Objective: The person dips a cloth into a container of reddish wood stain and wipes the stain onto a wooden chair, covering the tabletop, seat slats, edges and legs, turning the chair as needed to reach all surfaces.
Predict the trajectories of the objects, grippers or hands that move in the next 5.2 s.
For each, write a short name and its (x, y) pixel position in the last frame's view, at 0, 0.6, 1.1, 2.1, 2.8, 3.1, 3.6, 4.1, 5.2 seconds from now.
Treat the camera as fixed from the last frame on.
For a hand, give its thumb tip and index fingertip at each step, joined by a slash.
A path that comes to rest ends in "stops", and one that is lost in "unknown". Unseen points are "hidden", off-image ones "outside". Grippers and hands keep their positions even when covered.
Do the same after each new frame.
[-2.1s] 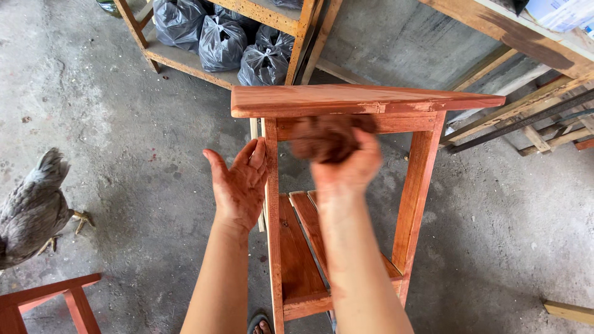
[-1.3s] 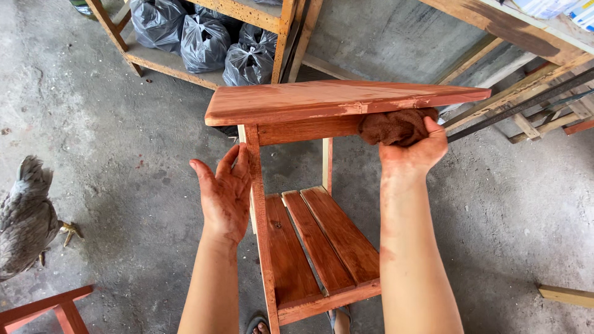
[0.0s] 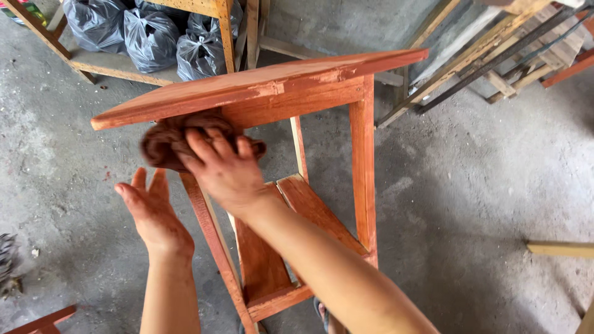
brown staining cloth: (190, 141) (356, 89) (365, 233) (357, 309) (358, 283) (362, 288) (359, 296) (363, 289) (358, 276)
left hand: (113, 188)/(137, 165) (217, 191)/(210, 171) (263, 236)/(258, 222) (334, 309)/(325, 297) (357, 277)/(350, 264) (355, 274)/(351, 266) (356, 300)/(355, 272) (364, 291)/(359, 267) (362, 265)/(360, 249)
right hand: (200, 168)/(186, 146) (346, 123)/(360, 87) (355, 256)/(364, 235) (359, 309)/(356, 286) (408, 275)/(399, 264) (398, 268)/(391, 257) (397, 256)/(389, 245) (381, 243)/(371, 235) (391, 238)/(382, 231)

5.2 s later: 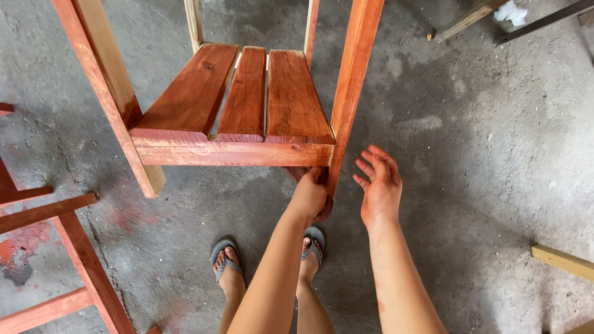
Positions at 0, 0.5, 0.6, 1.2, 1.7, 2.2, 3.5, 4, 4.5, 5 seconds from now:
brown staining cloth: (316, 190) (283, 217) (272, 207) (192, 192) (201, 201) (193, 191) (163, 178) (152, 77) outside (165, 138)
left hand: (326, 180)/(333, 161) (277, 218)/(295, 200) (261, 209)/(278, 188) (169, 176)/(167, 140) (172, 190)/(170, 142) (183, 197)/(168, 147) (136, 162)/(147, 141) (86, 81)/(75, 62) (15, 45)/(19, 34) (72, 113)/(77, 103)
right hand: (377, 158)/(370, 148) (294, 193)/(288, 172) (297, 190)/(283, 170) (191, 159)/(197, 154) (207, 188)/(211, 177) (192, 200)/(192, 171) (153, 182)/(198, 153) (139, 74)/(160, 52) outside (148, 148)/(143, 133)

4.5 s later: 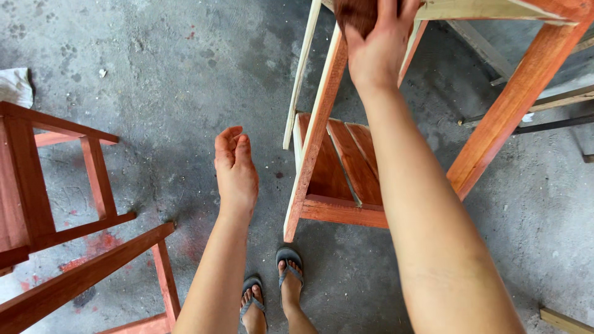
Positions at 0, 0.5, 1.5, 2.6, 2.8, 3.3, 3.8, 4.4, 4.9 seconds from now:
brown staining cloth: (360, 15) (295, 197) (296, 110) (341, 31) (339, 30) (324, 30) (327, 56) (288, 128) (321, 22)
left hand: (245, 134)/(241, 125) (243, 175)/(241, 166) (288, 85)/(265, 77) outside outside outside (319, 29)/(319, 20) (284, 96)/(287, 99) (322, 12)/outside
right hand: (340, 35)/outside (281, 204)/(278, 191) (376, 94)/(370, 64) (406, 22)/(355, 32) (412, 13)/(358, 25) (414, 12)/(353, 22) (409, 8)/(344, 13) (403, 71)/(353, 63) (420, 52)/(369, 43)

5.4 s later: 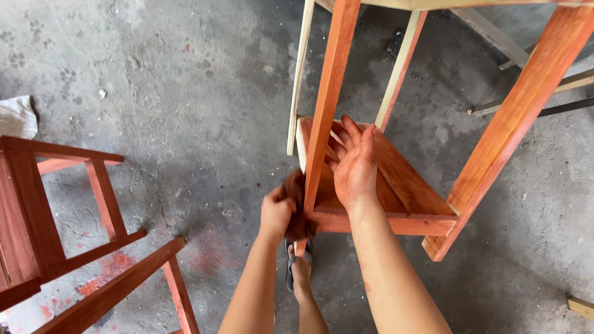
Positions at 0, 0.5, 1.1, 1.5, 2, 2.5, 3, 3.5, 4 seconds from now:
brown staining cloth: (297, 206) (318, 108) (297, 238) (311, 193) (308, 188) (287, 241) (361, 161) (326, 77) (331, 56)
left hand: (294, 200)/(299, 187) (308, 111)/(314, 99) (287, 225)/(287, 212) (297, 191)/(295, 178) (297, 189)/(294, 176) (280, 235)/(280, 227) (324, 125)/(311, 103) (296, 51)/(271, 32) (303, 57)/(270, 40)
right hand: (376, 129)/(344, 115) (417, 131)/(379, 115) (377, 158)/(349, 145) (389, 154)/(361, 138) (400, 162)/(371, 144) (357, 186)/(344, 170) (379, 163)/(358, 142) (334, 43)/(328, 40) (333, 29)/(334, 23)

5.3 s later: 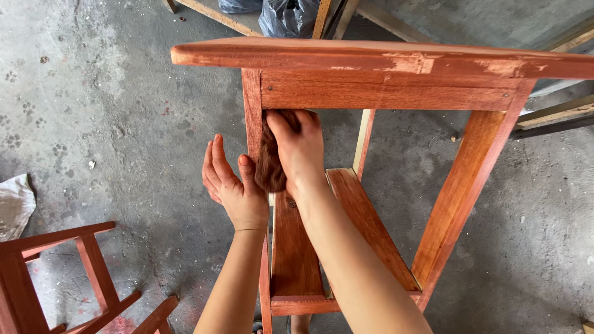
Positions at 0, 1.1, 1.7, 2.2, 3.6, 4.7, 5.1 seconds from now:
brown staining cloth: (275, 153) (274, 223) (275, 264) (272, 252) (328, 142) (516, 269) outside
red-stained wooden table with slatted shelf: (357, 172) (357, 172) (357, 172) (357, 172) (347, 172) (377, 223) (389, 236)
left hand: (246, 156)/(217, 137) (240, 157)/(206, 139) (236, 224)/(215, 209) (236, 226)/(219, 211) (246, 102)/(234, 69) outside outside
right hand: (271, 113)/(280, 104) (270, 208)/(276, 198) (277, 242)/(279, 236) (277, 225)/(273, 219) (321, 101)/(352, 68) (529, 230)/(532, 190) outside

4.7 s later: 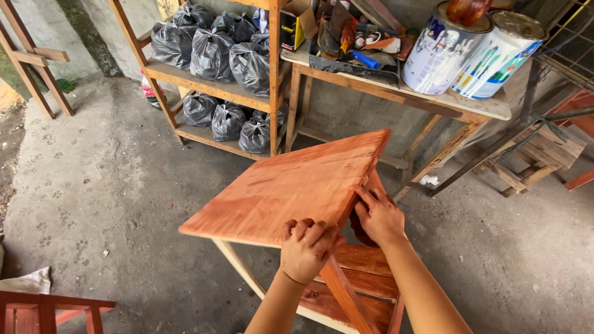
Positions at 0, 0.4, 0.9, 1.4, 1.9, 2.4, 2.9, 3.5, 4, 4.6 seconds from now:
brown staining cloth: (362, 225) (425, 254) (495, 318) outside outside outside (501, 311) (498, 264) (502, 263) (433, 214)
red-stained wooden table with slatted shelf: (311, 237) (326, 248) (345, 257) (380, 272) (412, 281) (415, 271) (419, 249) (417, 223) (430, 228) (441, 240)
left hand: (342, 239)/(335, 226) (422, 260)/(415, 242) (512, 290)/(510, 264) outside/(443, 322) outside (403, 330)/(436, 313) (411, 274)/(430, 256) (415, 235)/(429, 220) (404, 239)/(414, 213) (396, 225)/(401, 196)
right hand: (358, 203)/(353, 185) (420, 225)/(416, 211) (491, 268)/(478, 265) outside outside outside (511, 289)/(528, 309) (510, 244)/(525, 261) (516, 259)/(530, 265) (420, 224)/(420, 203)

